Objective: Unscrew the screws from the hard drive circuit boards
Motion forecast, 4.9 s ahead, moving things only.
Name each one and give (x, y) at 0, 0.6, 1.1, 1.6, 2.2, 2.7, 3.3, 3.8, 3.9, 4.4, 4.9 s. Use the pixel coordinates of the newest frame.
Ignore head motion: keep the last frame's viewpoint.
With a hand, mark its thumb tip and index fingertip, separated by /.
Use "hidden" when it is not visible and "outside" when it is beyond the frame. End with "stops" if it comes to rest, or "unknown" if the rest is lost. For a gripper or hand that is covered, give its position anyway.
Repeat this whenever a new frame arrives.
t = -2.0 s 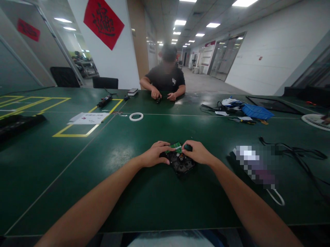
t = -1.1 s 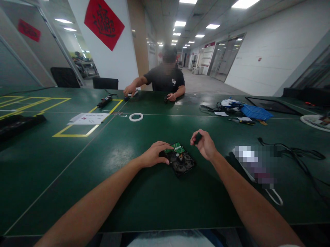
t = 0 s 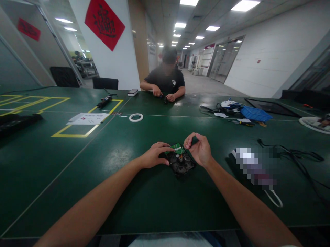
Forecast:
left hand: (170, 164)/(175, 150) (170, 164)/(175, 150) (170, 164)/(175, 150) (170, 165)/(175, 150) (189, 178)/(180, 151) (186, 179)/(182, 151) (182, 178)/(182, 150) stops
right hand: (196, 133)/(193, 142) (191, 132)/(189, 137) (195, 134)/(192, 136) (190, 134)/(189, 135) (194, 132)/(190, 135) (195, 132)/(191, 136) (196, 132)/(188, 136) (193, 129)/(190, 133) (197, 127)/(190, 133) (194, 134)/(190, 139) (190, 133)/(183, 136)

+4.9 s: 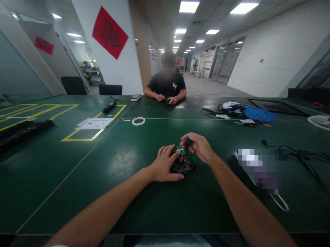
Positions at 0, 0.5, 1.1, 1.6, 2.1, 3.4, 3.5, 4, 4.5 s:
right hand: (189, 135)/(182, 138) (193, 134)/(186, 136) (185, 137)/(182, 139) (192, 135)/(186, 139) (193, 134)/(189, 135) (189, 137)/(184, 136) (189, 137)/(184, 138) (189, 139)/(189, 141) (193, 135)/(190, 137)

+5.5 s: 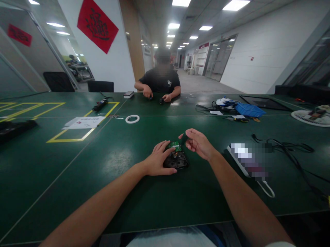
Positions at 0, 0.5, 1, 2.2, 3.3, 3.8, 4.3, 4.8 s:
hard drive with green circuit board: (175, 156) (175, 156) (175, 156) (170, 151) stops
screwdriver with dark green handle: (184, 140) (185, 135) (185, 137) (190, 139) (182, 147) (186, 144) (190, 139) (189, 138)
right hand: (186, 131)/(186, 134) (181, 138)/(180, 133) (181, 139)/(181, 128) (189, 140)/(188, 138) (180, 149)/(177, 149) (180, 146)/(180, 146) (182, 139)/(183, 140) (191, 129)/(190, 134)

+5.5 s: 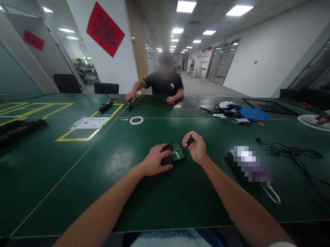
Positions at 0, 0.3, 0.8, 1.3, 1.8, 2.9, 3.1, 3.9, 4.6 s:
screwdriver with dark green handle: (190, 141) (190, 141) (187, 142) (187, 141) (184, 141) (185, 143) stops
right hand: (192, 133)/(189, 139) (192, 133)/(189, 139) (188, 135)/(183, 140) (189, 135)/(185, 137) (184, 134)/(180, 137) (187, 135)/(185, 136) (188, 135)/(184, 136) (189, 136)/(184, 139) (188, 137)/(185, 141)

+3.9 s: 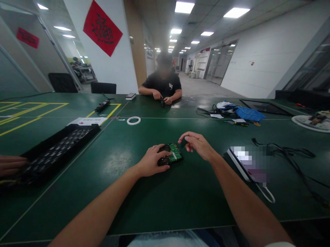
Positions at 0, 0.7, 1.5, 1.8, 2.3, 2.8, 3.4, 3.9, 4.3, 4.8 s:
screwdriver with dark green handle: (183, 144) (183, 144) (183, 142) (181, 146) (181, 143) (183, 144) (182, 144) (185, 137) (188, 140) (191, 139)
right hand: (185, 137)/(181, 139) (185, 138)/(181, 141) (184, 136)/(180, 135) (182, 140)/(182, 140) (182, 138)/(182, 138) (184, 137)/(182, 139) (183, 138)/(182, 137) (182, 136)/(183, 132) (180, 138)/(185, 140) (188, 139)/(189, 139)

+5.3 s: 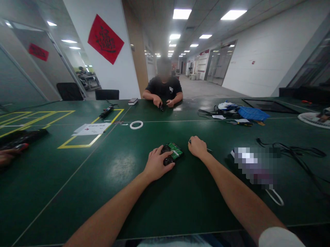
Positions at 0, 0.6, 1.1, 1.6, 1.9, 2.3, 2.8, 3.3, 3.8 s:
screwdriver with dark green handle: (190, 142) (183, 153) (194, 139) (189, 142) (187, 143) (183, 143) stops
right hand: (189, 142)/(190, 142) (181, 154)/(180, 154) (194, 132)/(189, 136) (191, 134)/(188, 139) (189, 135)/(186, 140) (185, 135)/(181, 140) (185, 136)/(181, 138) stops

